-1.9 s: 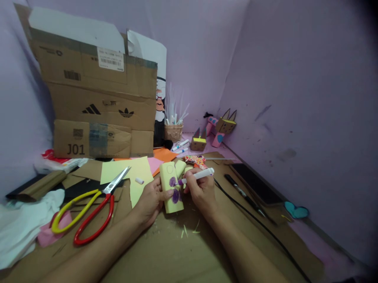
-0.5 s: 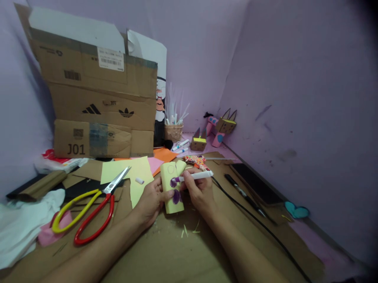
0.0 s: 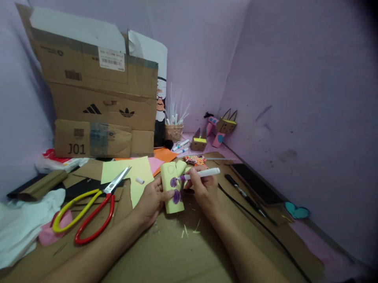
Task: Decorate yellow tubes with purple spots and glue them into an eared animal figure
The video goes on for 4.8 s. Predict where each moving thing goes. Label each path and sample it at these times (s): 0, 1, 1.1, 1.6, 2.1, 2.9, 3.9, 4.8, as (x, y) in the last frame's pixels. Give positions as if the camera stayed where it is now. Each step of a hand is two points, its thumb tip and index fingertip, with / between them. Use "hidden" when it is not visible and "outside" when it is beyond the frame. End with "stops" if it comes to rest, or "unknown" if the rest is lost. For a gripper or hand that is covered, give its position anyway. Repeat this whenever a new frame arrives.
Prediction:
yellow paper tube figure with purple spots: (173, 186) (173, 187) (173, 186) (173, 186) (168, 193) (172, 221) (175, 209) (175, 210)
white marker with purple tip: (201, 174) (200, 174) (199, 174) (203, 172) (206, 173) (185, 178) (193, 177) (191, 174)
left hand: (179, 194)/(176, 175) (179, 194)/(176, 175) (179, 194)/(176, 175) (178, 193)/(175, 176) (178, 192)/(172, 180) (176, 218)/(180, 202) (185, 200)/(183, 202) (186, 201)/(183, 201)
right hand: (191, 169)/(187, 177) (189, 170)/(186, 177) (189, 170)/(186, 178) (192, 167)/(188, 172) (195, 166)/(187, 167) (180, 187)/(176, 164) (182, 182)/(182, 164) (182, 184)/(181, 166)

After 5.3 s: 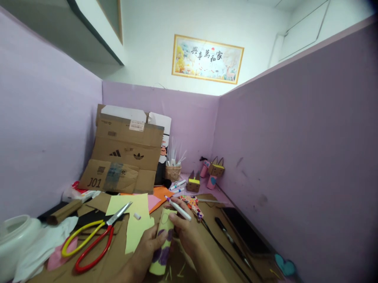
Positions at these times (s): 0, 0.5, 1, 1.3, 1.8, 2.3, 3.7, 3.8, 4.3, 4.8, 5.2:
white marker with purple tip: (178, 208) (178, 208) (178, 210) (178, 210) (179, 209) (178, 209) (179, 208) (179, 208) (179, 209) (177, 210) (193, 208)
right hand: (170, 217)/(172, 201) (170, 217)/(172, 201) (169, 218)/(171, 201) (169, 219)/(171, 199) (170, 217)/(172, 198) (170, 217)/(171, 201) (171, 216)/(173, 201) (170, 216)/(172, 201) (171, 217)/(171, 200) (170, 219)/(169, 201) (183, 203)/(183, 197)

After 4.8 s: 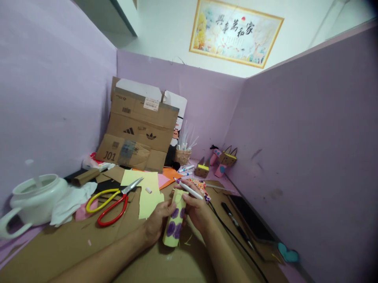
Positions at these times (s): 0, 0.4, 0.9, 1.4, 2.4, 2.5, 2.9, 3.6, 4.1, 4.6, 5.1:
white marker with purple tip: (190, 189) (206, 189) (208, 205) (204, 202) (201, 203) (200, 203) (202, 203) stops
right hand: (183, 196)/(182, 180) (197, 184)/(195, 179) (196, 197)/(192, 195) (194, 196)/(190, 198) (190, 197)/(186, 199) (189, 197)/(186, 200) (191, 197)/(188, 201) stops

